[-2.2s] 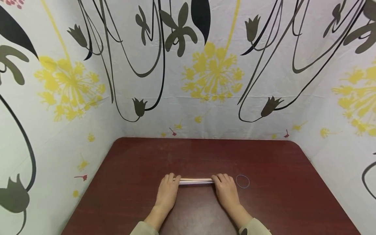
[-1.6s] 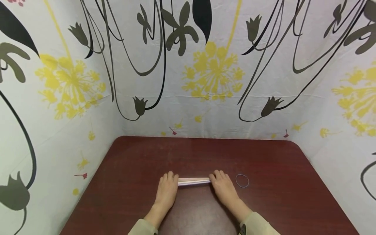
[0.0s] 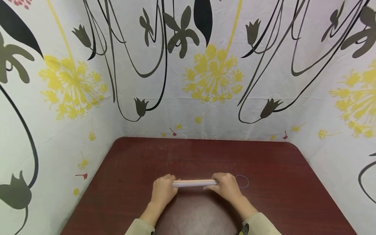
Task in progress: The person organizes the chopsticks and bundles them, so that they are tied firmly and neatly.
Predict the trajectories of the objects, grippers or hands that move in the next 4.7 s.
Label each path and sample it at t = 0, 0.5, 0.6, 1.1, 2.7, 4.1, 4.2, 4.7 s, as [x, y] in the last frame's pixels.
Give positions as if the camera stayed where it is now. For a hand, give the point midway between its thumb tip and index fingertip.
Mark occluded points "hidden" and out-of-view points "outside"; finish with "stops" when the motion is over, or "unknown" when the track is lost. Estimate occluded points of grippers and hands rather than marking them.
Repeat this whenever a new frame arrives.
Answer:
right hand: [213, 185] [220, 176] [221, 175] [222, 176] [235, 159] [229, 160] [231, 163] [248, 179]

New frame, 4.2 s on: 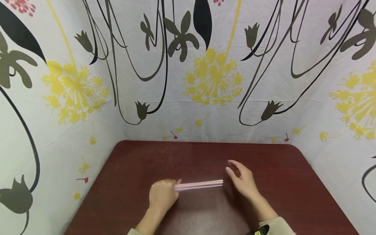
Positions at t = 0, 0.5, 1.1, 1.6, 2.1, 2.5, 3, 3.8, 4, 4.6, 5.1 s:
bundle of pastel chopsticks: [190, 187] [190, 187] [192, 187] [187, 182] [185, 177] [183, 167] [188, 170] [192, 181] [192, 182] [189, 177] [186, 176]
blue rubber band: [244, 185] [241, 185] [226, 183] [219, 180] [211, 176] [196, 184] [214, 170] [212, 179] [213, 179] [207, 180] [207, 175]
left hand: [179, 187] [179, 187] [180, 187] [177, 185] [175, 182] [174, 180] [178, 179] [179, 182] [179, 182] [176, 180] [173, 179]
right hand: [232, 165] [249, 182] [230, 178] [224, 183] [216, 188] [199, 205] [224, 177] [216, 178] [217, 180] [203, 195] [217, 180]

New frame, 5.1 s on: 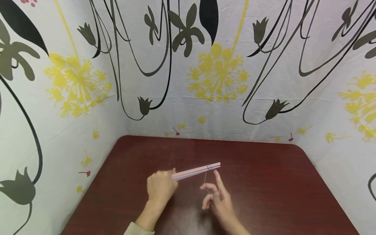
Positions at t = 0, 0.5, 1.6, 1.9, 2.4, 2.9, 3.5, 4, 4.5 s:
bundle of pastel chopsticks: [188, 174] [191, 181] [190, 181] [189, 179] [198, 185] [198, 185] [204, 188] [202, 187] hidden
blue rubber band: [209, 174] [216, 181] [213, 180] [211, 179] [212, 187] [207, 185] [200, 187] [201, 187] hidden
left hand: [175, 176] [175, 178] [174, 175] [174, 175] [183, 178] [183, 178] [188, 180] [186, 180] unknown
right hand: [219, 179] [218, 178] [223, 184] [224, 180] [210, 188] [210, 190] [203, 191] [204, 189] unknown

